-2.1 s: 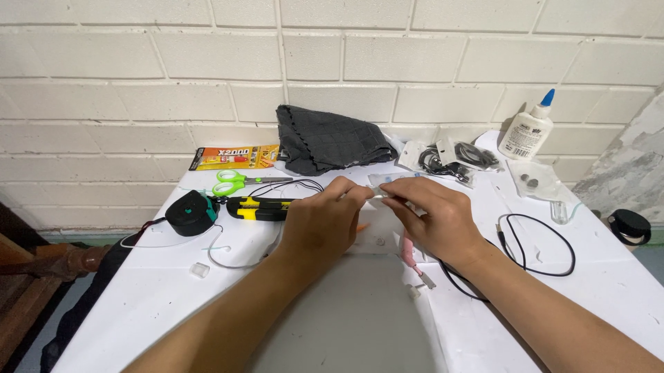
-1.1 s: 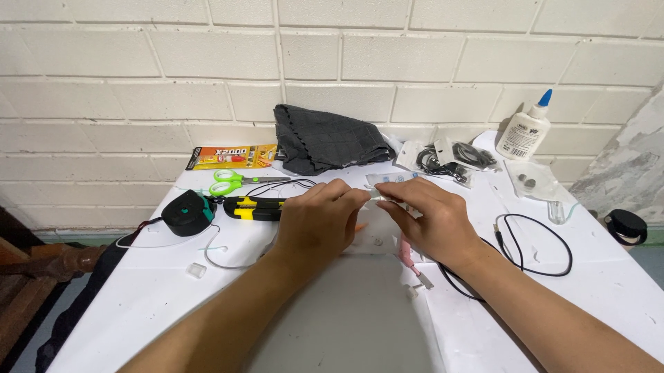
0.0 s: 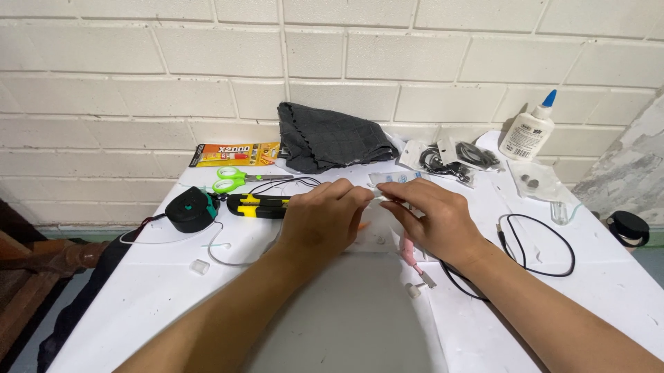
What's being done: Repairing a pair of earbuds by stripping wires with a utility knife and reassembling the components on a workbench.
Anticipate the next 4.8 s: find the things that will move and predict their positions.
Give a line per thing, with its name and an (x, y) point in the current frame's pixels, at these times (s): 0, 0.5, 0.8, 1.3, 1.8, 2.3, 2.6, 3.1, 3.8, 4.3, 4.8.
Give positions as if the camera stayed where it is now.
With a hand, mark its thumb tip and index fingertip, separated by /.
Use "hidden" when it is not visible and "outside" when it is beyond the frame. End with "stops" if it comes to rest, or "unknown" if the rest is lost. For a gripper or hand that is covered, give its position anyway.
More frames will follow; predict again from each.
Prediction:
right hand: (389, 204)/(381, 189) (386, 209)/(375, 194) (382, 204)/(379, 183) (386, 193)/(390, 185) (385, 191)/(387, 170) (387, 187)/(384, 183) (396, 180)/(394, 182) (394, 184)/(389, 184) (390, 185)/(383, 186) (386, 188)/(381, 187) (406, 176)/(404, 174)

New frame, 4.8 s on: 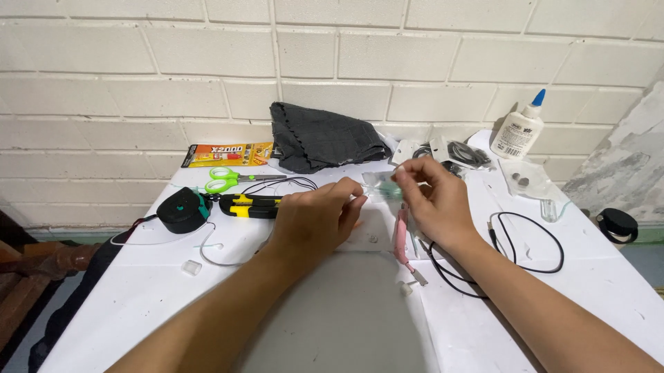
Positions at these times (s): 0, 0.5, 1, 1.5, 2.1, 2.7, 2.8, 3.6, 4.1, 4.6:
right hand: (399, 175)/(397, 173) (379, 203)/(374, 193) (385, 194)/(375, 184) (382, 196)/(375, 189) (376, 203)/(372, 193) (380, 195)/(373, 189) (380, 195)/(373, 188) (383, 194)/(376, 184) (378, 193)/(371, 189) (380, 192)/(375, 200)

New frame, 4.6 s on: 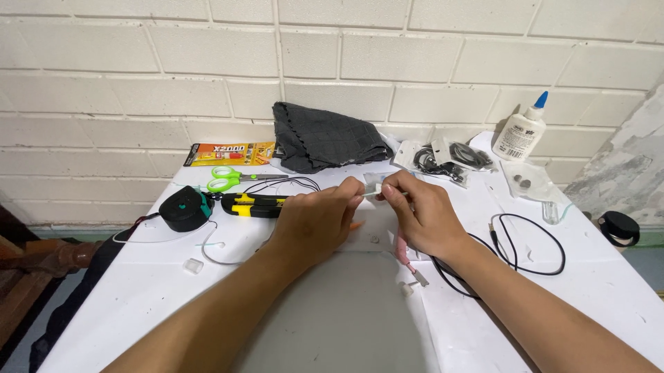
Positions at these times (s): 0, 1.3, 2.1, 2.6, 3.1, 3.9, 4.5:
right hand: (382, 193)/(377, 200) (384, 193)/(375, 204) (383, 194)/(375, 207) (383, 195)/(375, 208) (378, 200)/(367, 211) (380, 206)/(367, 219) (374, 208)/(367, 215)

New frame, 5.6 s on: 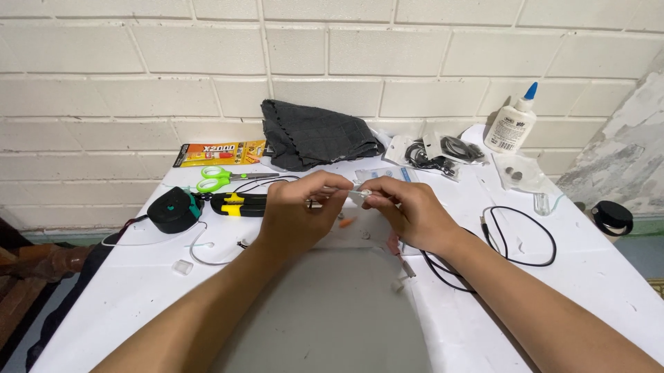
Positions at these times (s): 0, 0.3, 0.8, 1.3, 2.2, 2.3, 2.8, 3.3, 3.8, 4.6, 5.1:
right hand: (370, 204)/(356, 197) (373, 202)/(355, 196) (371, 199)/(358, 190) (372, 199)/(362, 192) (372, 199)/(364, 190) (372, 197)/(365, 188) (374, 194)/(372, 186) (375, 200)/(368, 195) (376, 199)/(370, 195) (376, 200)/(369, 195) (371, 203)/(365, 200)

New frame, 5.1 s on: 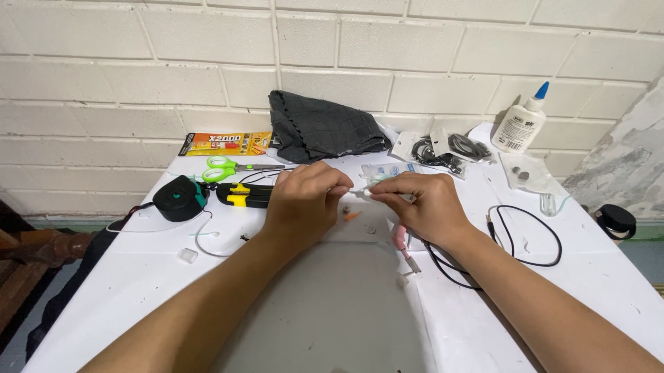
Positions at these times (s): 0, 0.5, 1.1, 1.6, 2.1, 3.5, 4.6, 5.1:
right hand: (378, 197)/(371, 193) (380, 199)/(373, 194) (382, 198)/(375, 194) (377, 198)/(372, 190) (385, 192)/(388, 159) (383, 196)/(376, 175) (385, 190)/(383, 175) (387, 199)/(384, 187)

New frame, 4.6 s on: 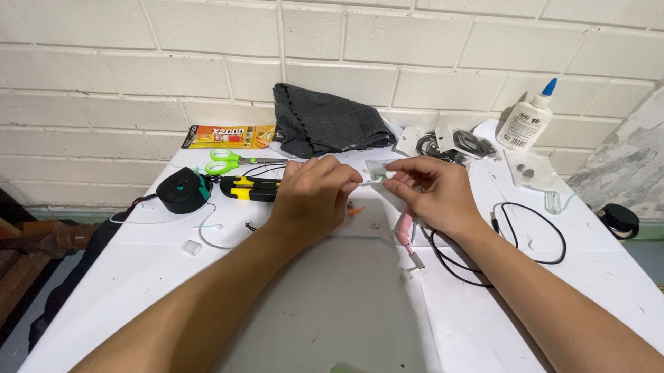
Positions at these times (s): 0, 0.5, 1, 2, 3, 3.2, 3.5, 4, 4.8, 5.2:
left hand: (356, 178)/(354, 183) (355, 177)/(353, 181) (355, 180)/(353, 184) (356, 181)/(355, 189) (362, 185)/(365, 182) (362, 185)/(364, 184) (367, 193)/(366, 194) (360, 180)/(356, 184) (363, 184)/(357, 188) (364, 185)/(359, 188)
right hand: (390, 185)/(389, 170) (391, 195)/(388, 183) (383, 186)/(380, 181) (378, 184)/(376, 186) (378, 187)/(374, 191) (381, 189)/(380, 199) (378, 190)/(394, 217) (382, 186)/(380, 177) (382, 182)/(380, 175) (384, 186)/(384, 188)

